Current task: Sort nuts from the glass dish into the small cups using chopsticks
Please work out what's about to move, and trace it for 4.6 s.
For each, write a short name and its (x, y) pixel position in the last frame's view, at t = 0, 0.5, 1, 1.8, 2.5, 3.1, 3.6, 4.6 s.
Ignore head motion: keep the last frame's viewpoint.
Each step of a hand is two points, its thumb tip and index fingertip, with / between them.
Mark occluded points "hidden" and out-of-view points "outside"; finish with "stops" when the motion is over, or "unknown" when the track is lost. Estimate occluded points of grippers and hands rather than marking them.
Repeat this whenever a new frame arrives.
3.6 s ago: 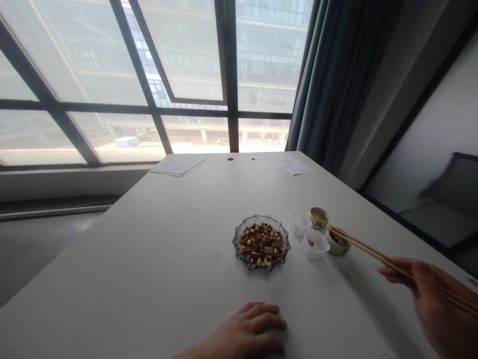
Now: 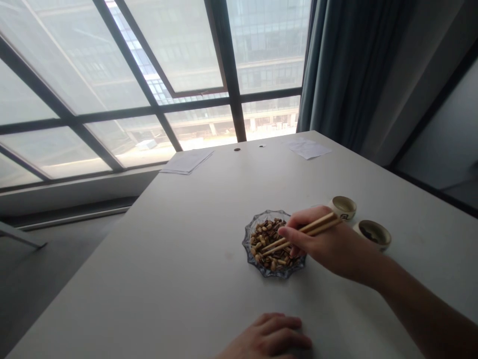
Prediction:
pair of wooden chopsticks: (300, 234) (309, 230) (302, 231) (289, 238) (291, 236) (323, 222) hidden hidden
right hand: (278, 232)/(289, 250) (284, 227)/(293, 243) (280, 228)/(289, 243) (266, 234)/(276, 250) (270, 226)/(280, 245) (298, 204)/(301, 222) unknown

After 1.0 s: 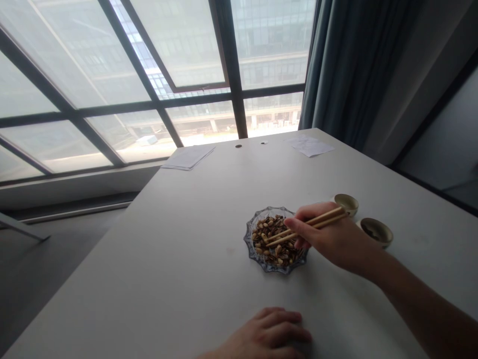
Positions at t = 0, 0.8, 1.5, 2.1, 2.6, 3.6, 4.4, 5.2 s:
pair of wooden chopsticks: (305, 227) (291, 235) (293, 232) (327, 219) hidden hidden (309, 231) (313, 231)
right hand: (283, 224)/(291, 239) (269, 230)/(278, 246) (272, 223)/(282, 241) (302, 200)/(303, 219) unknown

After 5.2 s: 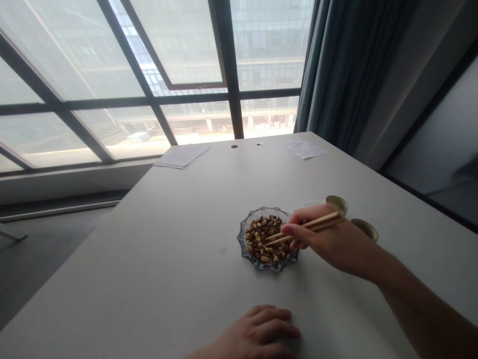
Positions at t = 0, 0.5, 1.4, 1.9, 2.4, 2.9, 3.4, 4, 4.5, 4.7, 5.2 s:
pair of wooden chopsticks: (303, 230) (307, 227) (308, 228) (314, 231) (314, 234) (313, 233) (319, 230) (310, 234) (339, 225) (357, 215) (389, 196)
small dark nut: hidden hidden hidden hidden hidden hidden hidden hidden (288, 245) (311, 237) (352, 224)
right hand: (280, 227)/(291, 243) (283, 222)/(299, 241) (287, 220)/(304, 242) (289, 225)/(303, 245) (290, 229)/(304, 248) (288, 226)/(305, 249) (293, 221)/(303, 242) (284, 228)/(303, 248) (308, 218)/(321, 238) unknown

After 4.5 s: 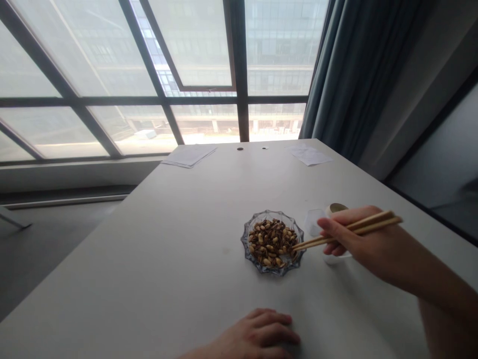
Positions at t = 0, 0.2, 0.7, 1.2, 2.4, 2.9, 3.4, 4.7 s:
pair of wooden chopsticks: (346, 232) (364, 223) (396, 207) (374, 212) (329, 224) (325, 225) (316, 234) (310, 220)
small dark nut: (294, 248) (316, 243) (356, 232) hidden hidden hidden hidden hidden

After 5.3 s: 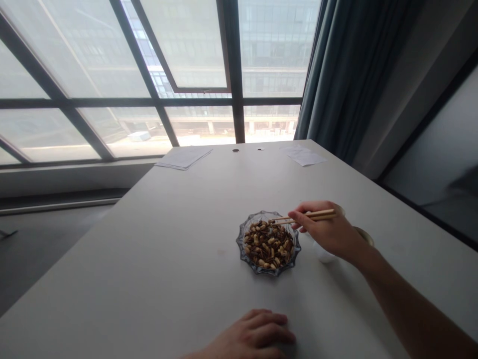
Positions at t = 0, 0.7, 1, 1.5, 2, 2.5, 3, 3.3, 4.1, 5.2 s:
pair of wooden chopsticks: (305, 217) (303, 219) (300, 222) (299, 225) (299, 228) (299, 230) (302, 230) (303, 229) (403, 213) hidden
right hand: (289, 212)/(293, 224) (287, 215)/(295, 228) (284, 220)/(292, 231) (283, 222)/(294, 237) (282, 226)/(292, 237) (284, 230)/(293, 241) (285, 228)/(299, 242) (284, 227)/(303, 242) (367, 207)/(377, 217) unknown

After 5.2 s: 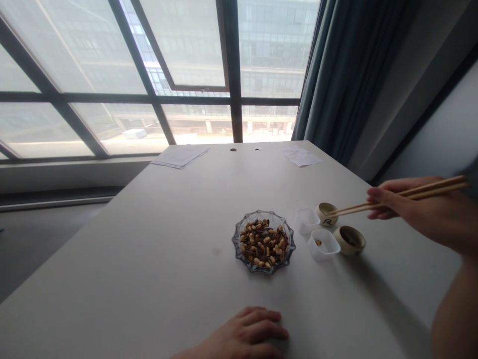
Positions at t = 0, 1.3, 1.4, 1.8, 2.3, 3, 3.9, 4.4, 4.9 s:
pair of wooden chopsticks: hidden (297, 218) (296, 217) (299, 219) (294, 222) (281, 228) (280, 234) (299, 222) (308, 221)

